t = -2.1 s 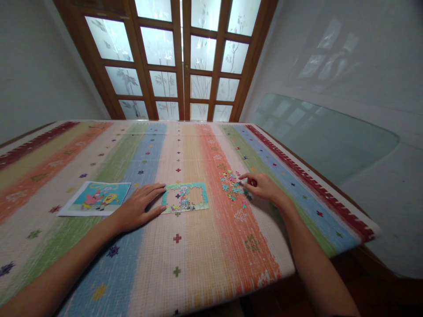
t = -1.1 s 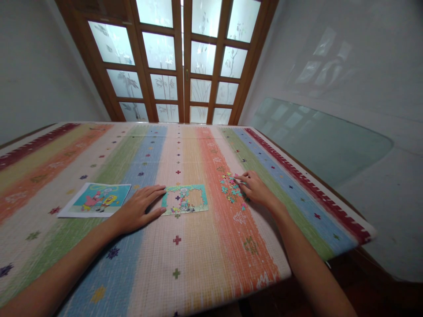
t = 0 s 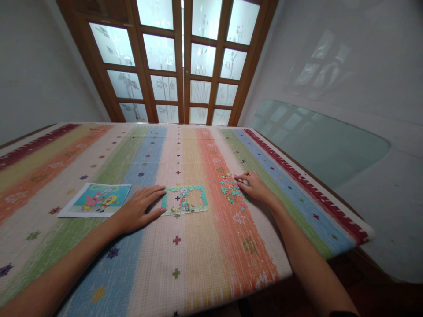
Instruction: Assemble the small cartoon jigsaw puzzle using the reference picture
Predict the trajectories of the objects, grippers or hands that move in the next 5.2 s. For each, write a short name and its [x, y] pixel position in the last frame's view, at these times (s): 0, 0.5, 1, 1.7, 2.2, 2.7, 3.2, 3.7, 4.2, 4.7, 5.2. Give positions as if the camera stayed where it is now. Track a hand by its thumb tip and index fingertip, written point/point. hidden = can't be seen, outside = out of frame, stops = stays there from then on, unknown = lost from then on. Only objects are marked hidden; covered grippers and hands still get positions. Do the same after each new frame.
right hand: [238, 183]/[233, 179] [238, 183]/[232, 181] [237, 184]/[236, 183] [239, 184]/[238, 184] [238, 182]/[236, 182] [231, 183]/[228, 182] [245, 178]/[240, 178] [262, 192]/[257, 189] [249, 191]/[245, 184] [247, 193]/[249, 193] [248, 202]/[250, 200]

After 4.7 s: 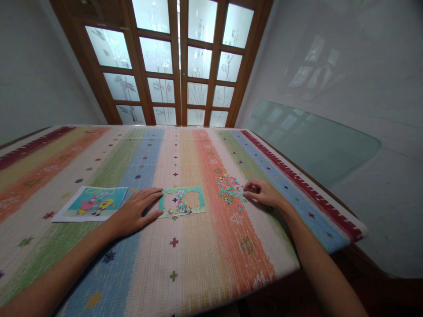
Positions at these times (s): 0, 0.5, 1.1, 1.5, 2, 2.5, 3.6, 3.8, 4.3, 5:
small pastel jigsaw piece: [244, 194] [245, 198] [191, 196] [183, 197] stops
right hand: [244, 193]/[246, 193] [245, 202]/[247, 200] [190, 198]/[195, 195] [185, 199]/[183, 200] [184, 200]/[186, 199] [182, 199]/[184, 201] [246, 191]/[245, 189] [245, 190]/[245, 189] [245, 189]/[245, 188] [215, 190]/[217, 189]

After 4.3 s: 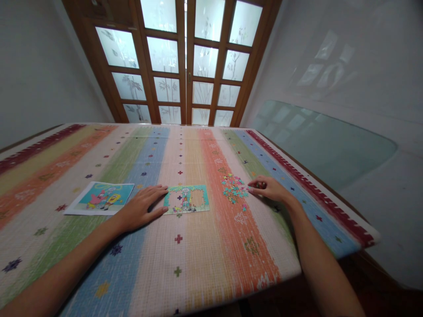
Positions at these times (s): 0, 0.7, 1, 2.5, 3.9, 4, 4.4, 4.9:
teal patterned jigsaw piece: hidden [220, 188] [179, 192] stops
right hand: [250, 189]/[249, 188] [220, 189]/[221, 188] [181, 195]/[178, 194] [179, 195]/[183, 195] [247, 173]/[240, 176] [247, 174]/[240, 176] [233, 188]/[235, 188] [235, 191]/[236, 190]

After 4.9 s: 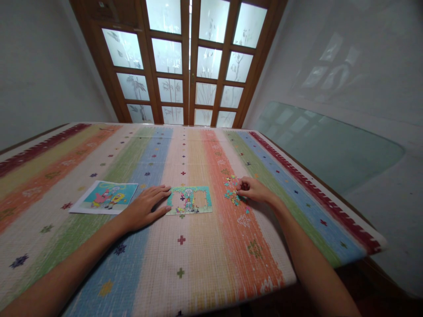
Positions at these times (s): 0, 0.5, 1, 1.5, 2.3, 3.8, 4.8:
multicolored jigsaw piece: [237, 191] [236, 191] [210, 189] [194, 198] stops
right hand: [238, 193]/[239, 192] [237, 194]/[239, 192] [212, 190]/[213, 190] [196, 199]/[196, 198] [197, 201]/[196, 202] [245, 173]/[239, 173] [210, 190]/[213, 189]

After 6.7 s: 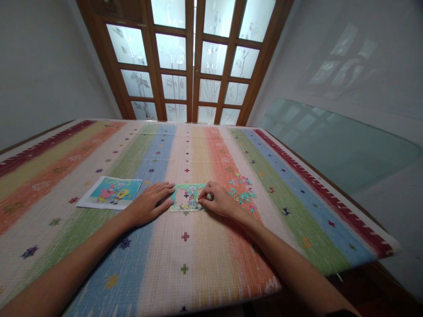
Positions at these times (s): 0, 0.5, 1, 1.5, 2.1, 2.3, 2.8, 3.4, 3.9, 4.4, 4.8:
green and yellow jigsaw piece: hidden [241, 199] [241, 200] [240, 200] [209, 200] [201, 199] stops
right hand: [201, 201]/[200, 203] [243, 169]/[238, 170] [242, 203]/[240, 200] [241, 206]/[237, 199] [208, 202]/[208, 200] [204, 202]/[202, 202] [206, 200]/[203, 201] [206, 200]/[204, 202] [223, 180]/[218, 180] [254, 180]/[253, 182] [245, 178]/[244, 177]

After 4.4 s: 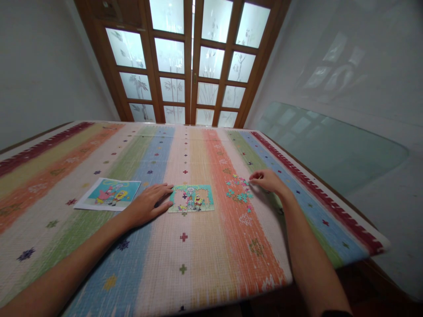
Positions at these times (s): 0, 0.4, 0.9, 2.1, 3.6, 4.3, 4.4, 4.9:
yellow jigsaw piece: [235, 176] [235, 176] [235, 177] [201, 196] stops
turquoise jigsaw piece: [229, 195] [229, 195] [229, 195] hidden [229, 194] [222, 196] [216, 199] [206, 200]
right hand: [251, 181]/[250, 183] [242, 179]/[241, 178] [235, 178]/[236, 176] [202, 197]/[200, 197] [232, 192]/[230, 190] [224, 198]/[223, 196] [218, 200]/[216, 198] [209, 201]/[207, 202]

